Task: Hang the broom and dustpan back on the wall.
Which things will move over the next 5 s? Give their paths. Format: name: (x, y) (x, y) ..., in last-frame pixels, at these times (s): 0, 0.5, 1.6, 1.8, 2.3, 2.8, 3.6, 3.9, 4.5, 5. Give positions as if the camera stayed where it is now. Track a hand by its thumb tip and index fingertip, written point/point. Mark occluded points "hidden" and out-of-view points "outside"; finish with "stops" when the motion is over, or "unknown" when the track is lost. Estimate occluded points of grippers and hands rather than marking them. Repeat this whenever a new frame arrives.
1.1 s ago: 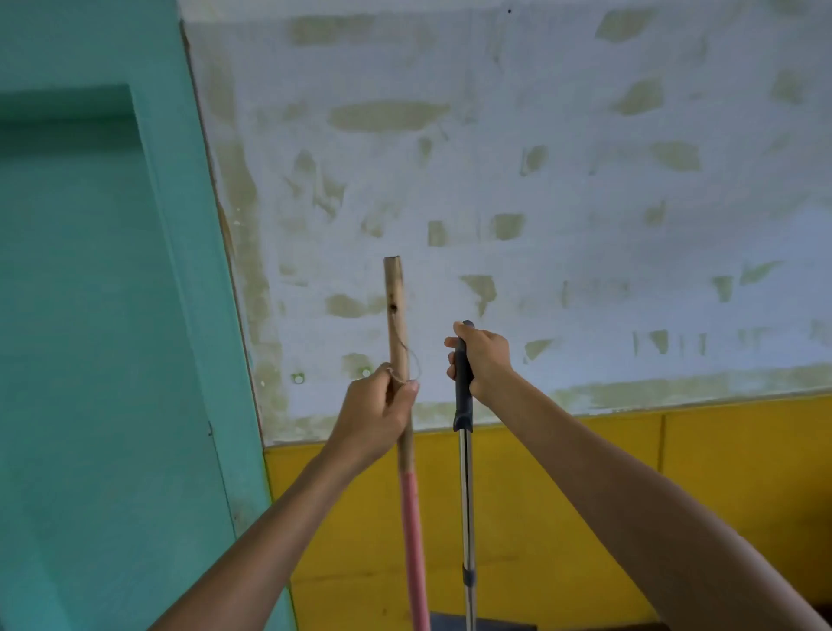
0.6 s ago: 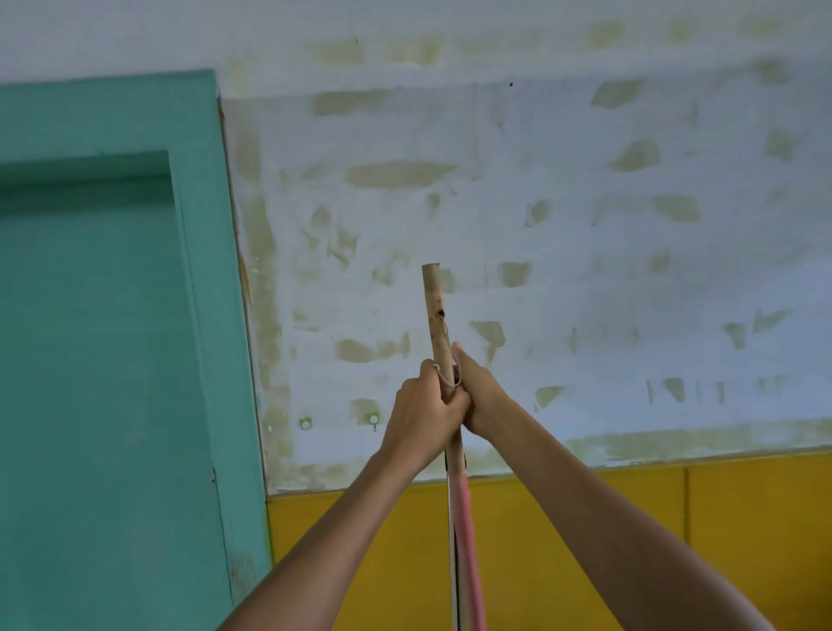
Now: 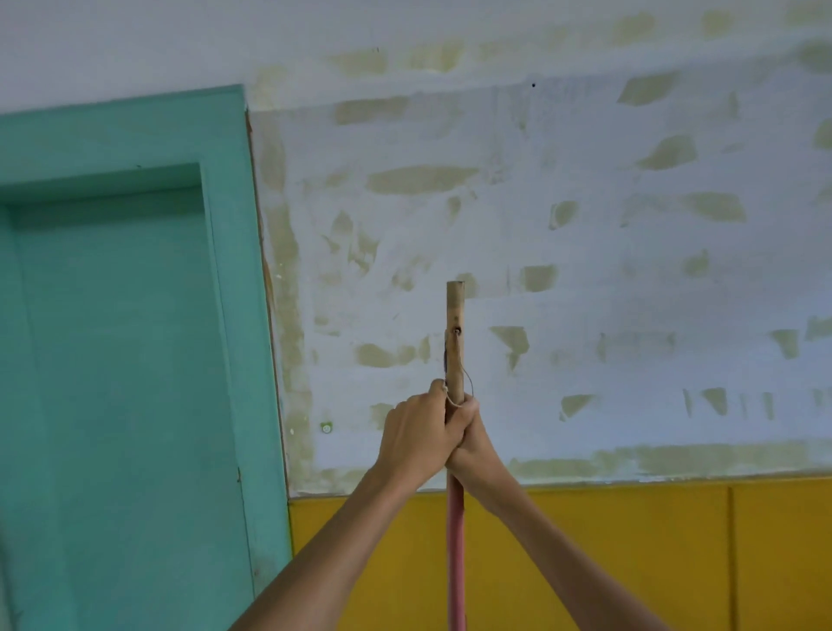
broom with wooden and pink handle: (455, 484) (443, 499) (469, 521) (457, 529) (416, 551) (402, 527) (388, 502) stops
dark dustpan with long metal handle: hidden hidden hidden (472, 543) (435, 567) (390, 563) (382, 493) (380, 492) (386, 490) (388, 500)
left hand: (475, 397)/(450, 407) (440, 343)/(424, 354) (444, 356)/(414, 306) (451, 351)/(405, 300) (426, 388)/(414, 348) (393, 409)/(393, 387) (390, 420)/(387, 402) (389, 423)/(387, 411) (387, 431)/(382, 427) (385, 440)/(377, 434)
right hand: (432, 438)/(437, 411) (409, 443)/(420, 413) (430, 433)/(452, 444) (420, 427)/(450, 431) (401, 480)/(409, 474) (368, 496)/(384, 499) (393, 429)/(389, 433) (396, 433)/(390, 432) (397, 438)/(393, 439) (396, 446)/(393, 447)

